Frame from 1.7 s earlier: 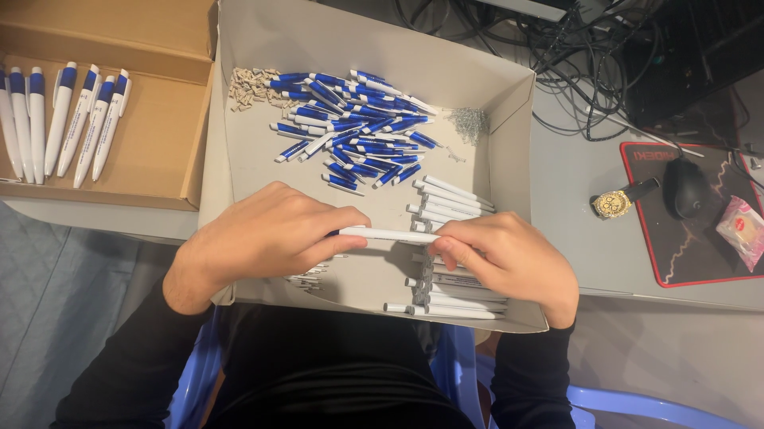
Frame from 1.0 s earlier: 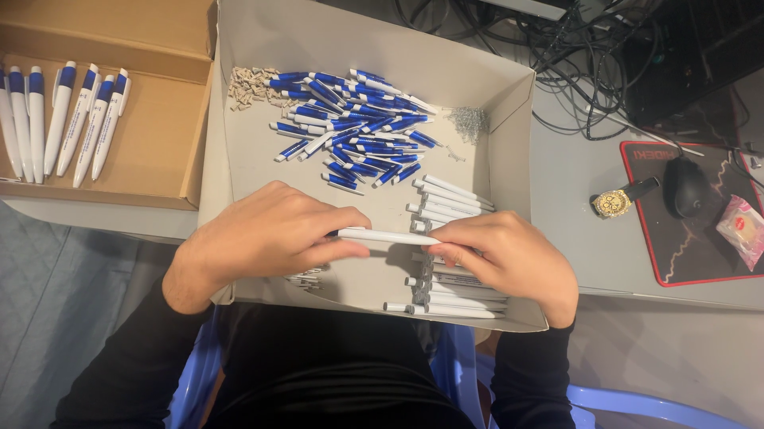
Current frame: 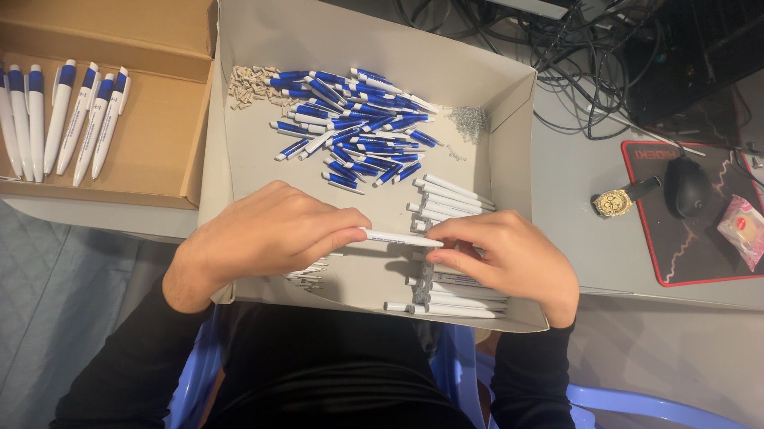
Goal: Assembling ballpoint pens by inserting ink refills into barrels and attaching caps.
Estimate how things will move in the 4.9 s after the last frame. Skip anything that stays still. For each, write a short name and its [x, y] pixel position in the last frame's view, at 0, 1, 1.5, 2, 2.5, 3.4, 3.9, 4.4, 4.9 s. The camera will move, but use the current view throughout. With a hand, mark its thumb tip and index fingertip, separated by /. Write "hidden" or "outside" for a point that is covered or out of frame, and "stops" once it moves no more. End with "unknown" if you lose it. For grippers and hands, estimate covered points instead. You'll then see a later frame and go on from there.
assembled white pen with blue cap: [376, 235] [376, 236] [374, 239] [381, 237] [394, 213] [397, 234] [198, 99] [59, 56] [98, 106]
left hand: [355, 236]/[346, 244] [355, 236]/[344, 244] [356, 249]/[357, 243] [357, 242]/[355, 244] [356, 230]/[376, 193] [363, 242]/[376, 232] [158, 78]/[154, 60] [61, 5]/[83, 10] [122, 73]/[106, 36]
right hand: [433, 257]/[429, 247] [432, 258]/[430, 250] [435, 252]/[445, 269] [432, 256]/[428, 251] [449, 226]/[451, 248] [434, 247]/[433, 256] [454, 239]/[438, 241] [453, 239]/[442, 243] [456, 238]/[445, 243]

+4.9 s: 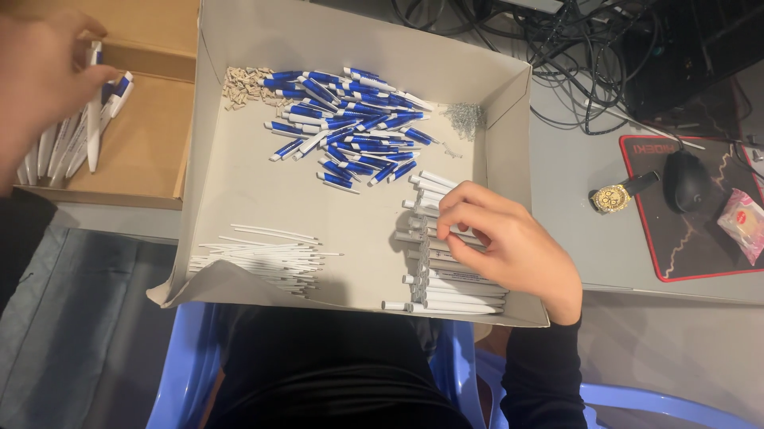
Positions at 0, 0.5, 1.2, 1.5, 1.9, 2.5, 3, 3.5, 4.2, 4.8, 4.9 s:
assembled white pen with blue cap: [94, 107] [101, 127] [138, 131] [172, 134] stops
thin white ink refill: hidden hidden hidden hidden hidden [263, 231] [303, 200] [347, 210] [366, 213] [341, 185] [335, 186]
small metal spring: hidden hidden hidden hidden hidden hidden hidden [398, 215] [386, 215] [356, 181] [352, 181]
left hand: [117, 74]/[100, 37] [121, 91]/[92, 78] [254, 156]/[270, 150] [245, 214]/[252, 229] [261, 233]/[255, 236] [263, 227]/[266, 232] [317, 200]/[307, 210] [350, 216]/[333, 221] [375, 227]/[365, 214] [335, 195]/[323, 191] [328, 195]/[313, 196]
right hand: [452, 235]/[441, 240] [454, 237]/[446, 244] [464, 224]/[448, 243] [484, 148]/[468, 149] [458, 154]/[455, 153] [473, 144]/[476, 149] [448, 147]/[452, 146] [412, 229]/[407, 219] [399, 227]/[397, 222] [443, 155]/[447, 165] [447, 163]/[459, 180]

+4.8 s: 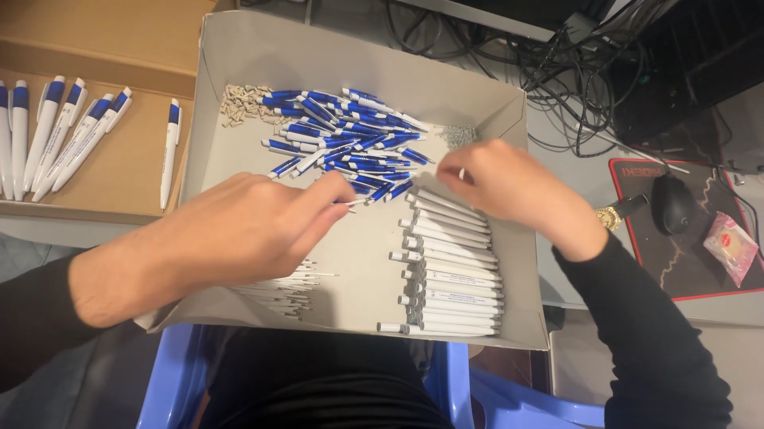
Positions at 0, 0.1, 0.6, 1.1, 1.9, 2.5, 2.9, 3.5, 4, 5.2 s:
thin white ink refill: [340, 206] [334, 207] [327, 210] [324, 205] [349, 223] hidden hidden hidden hidden hidden
small metal spring: [356, 203] [351, 202] [344, 206] [343, 203] [365, 224] hidden hidden hidden hidden hidden
white pen barrel: [450, 204] [450, 204] [453, 203] [465, 171] [411, 234] [401, 242] [413, 236] [385, 259] [390, 259] [398, 259]
left hand: [334, 216]/[322, 211] [327, 216]/[312, 216] [321, 219]/[309, 219] [317, 215]/[297, 218] [338, 234]/[313, 224] [345, 227]/[363, 228] [329, 132]/[337, 126] [224, 100]/[238, 121] [229, 108]/[245, 123] [405, 229]/[409, 237]
right hand: [441, 177]/[444, 185] [444, 184]/[456, 201] [450, 196]/[451, 206] [461, 184]/[463, 176] [406, 250]/[402, 238] [401, 252]/[381, 236] [411, 244]/[405, 236] [399, 264]/[387, 249] [399, 262]/[387, 252] [402, 257]/[405, 247]

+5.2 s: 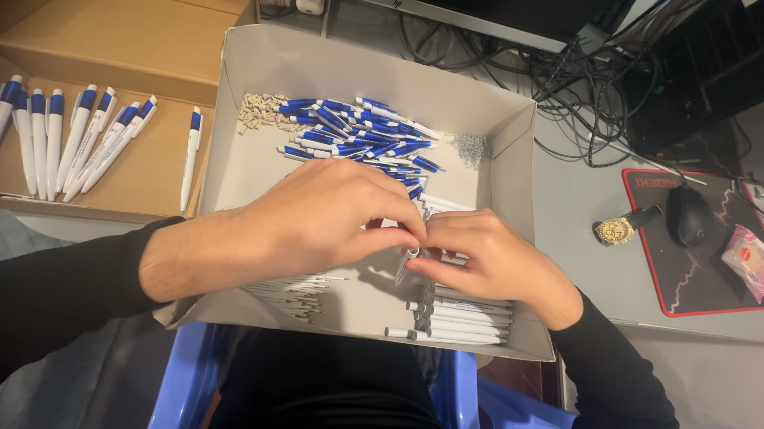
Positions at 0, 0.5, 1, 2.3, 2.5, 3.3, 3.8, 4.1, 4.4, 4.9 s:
white pen barrel: [405, 266] [407, 265] [404, 261] [408, 267] [414, 265] [421, 259] [429, 249] [436, 240] [438, 242] [439, 246]
small beige click mechanism piece: [413, 247] [415, 249] [410, 248] [410, 248] [413, 245] [412, 238] [407, 232] [401, 229] [399, 231] hidden
blue pen cap with white clip: [344, 206] [344, 206] [344, 206] [344, 206] [344, 206] [342, 216] [350, 221] [367, 214] [370, 230] [378, 240]
left hand: [412, 237]/[416, 244] [410, 248]/[403, 256] [393, 404]/[413, 396] [333, 205]/[336, 197] [321, 205]/[328, 192] [329, 209]/[327, 201] [338, 226]/[335, 215] [341, 219]/[347, 221] [346, 227]/[364, 231] [366, 239]/[373, 241]
right hand: [409, 264]/[412, 254] [409, 265]/[411, 255] [406, 262]/[408, 256] [412, 259]/[409, 261] [415, 259]/[414, 261] [417, 250]/[405, 250] [418, 246]/[402, 243] [425, 230]/[398, 232] [421, 235]/[397, 238] [411, 248]/[396, 248]

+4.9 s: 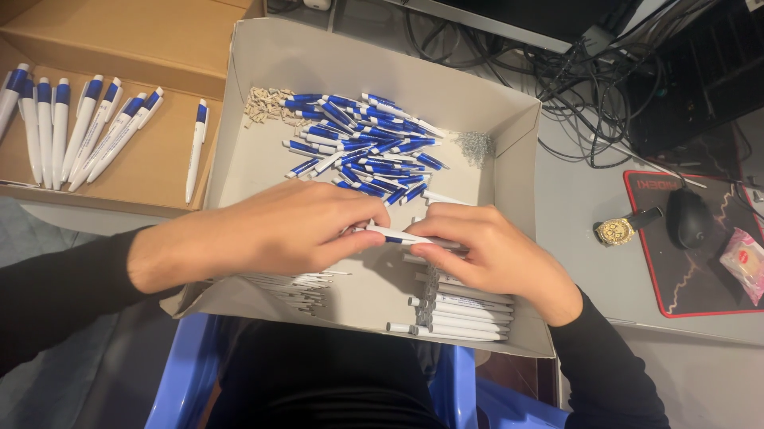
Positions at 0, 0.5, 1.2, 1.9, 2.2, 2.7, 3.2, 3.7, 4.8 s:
white pen barrel: [444, 243] [446, 241] [443, 243] [401, 243] [407, 240] [405, 245] [403, 245] [415, 234] [426, 223]
blue pen cap with white clip: [388, 235] [392, 234] [392, 237] hidden hidden hidden hidden [359, 234] [366, 225]
left hand: [372, 234]/[378, 237] [384, 239]/[386, 236] [393, 237]/[407, 248] [339, 231]/[360, 228] [355, 235]/[376, 236] [374, 248]/[380, 250] [370, 254]/[386, 237] [370, 249]/[382, 234] [348, 232]/[394, 205]
right hand: [417, 245]/[402, 244] [410, 244]/[393, 230] [418, 253]/[435, 240] [454, 253]/[436, 249] [453, 250]/[438, 242] [453, 251]/[438, 244] [450, 254]/[435, 248] [460, 241]/[446, 232] [474, 227]/[460, 219]

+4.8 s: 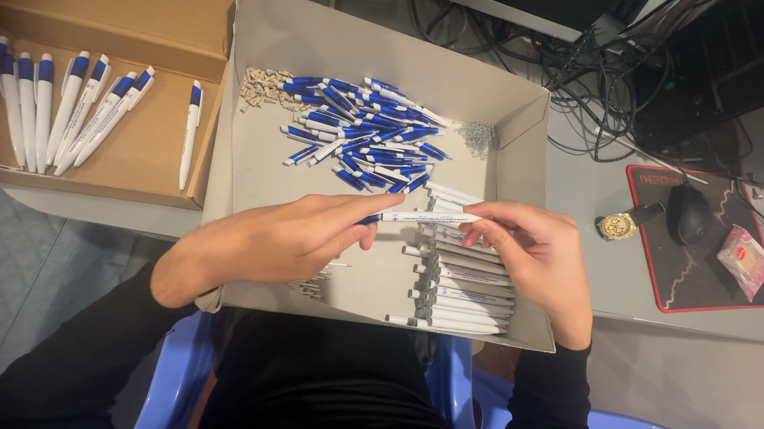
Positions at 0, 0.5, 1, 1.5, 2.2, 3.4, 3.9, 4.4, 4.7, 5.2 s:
white pen barrel: [432, 217] [421, 232] [412, 236] [411, 236] [414, 244] [410, 251] [415, 253] [413, 255] [410, 255] [423, 258]
left hand: [351, 226]/[399, 198] [359, 240]/[404, 218] [349, 239]/[397, 223] [372, 241]/[404, 228] [370, 243]/[397, 239] [371, 247]/[399, 249] [374, 248]/[397, 251] [370, 250]/[381, 262] [378, 257]/[395, 255] [377, 248]/[402, 248]
right hand: [480, 222]/[467, 213] [468, 231]/[454, 226] [455, 242]/[439, 238] [454, 241]/[434, 240] [453, 256]/[432, 247] [447, 258]/[442, 281] [442, 270]/[448, 288] [441, 261]/[462, 295] [440, 265]/[457, 296] [441, 276]/[428, 268]

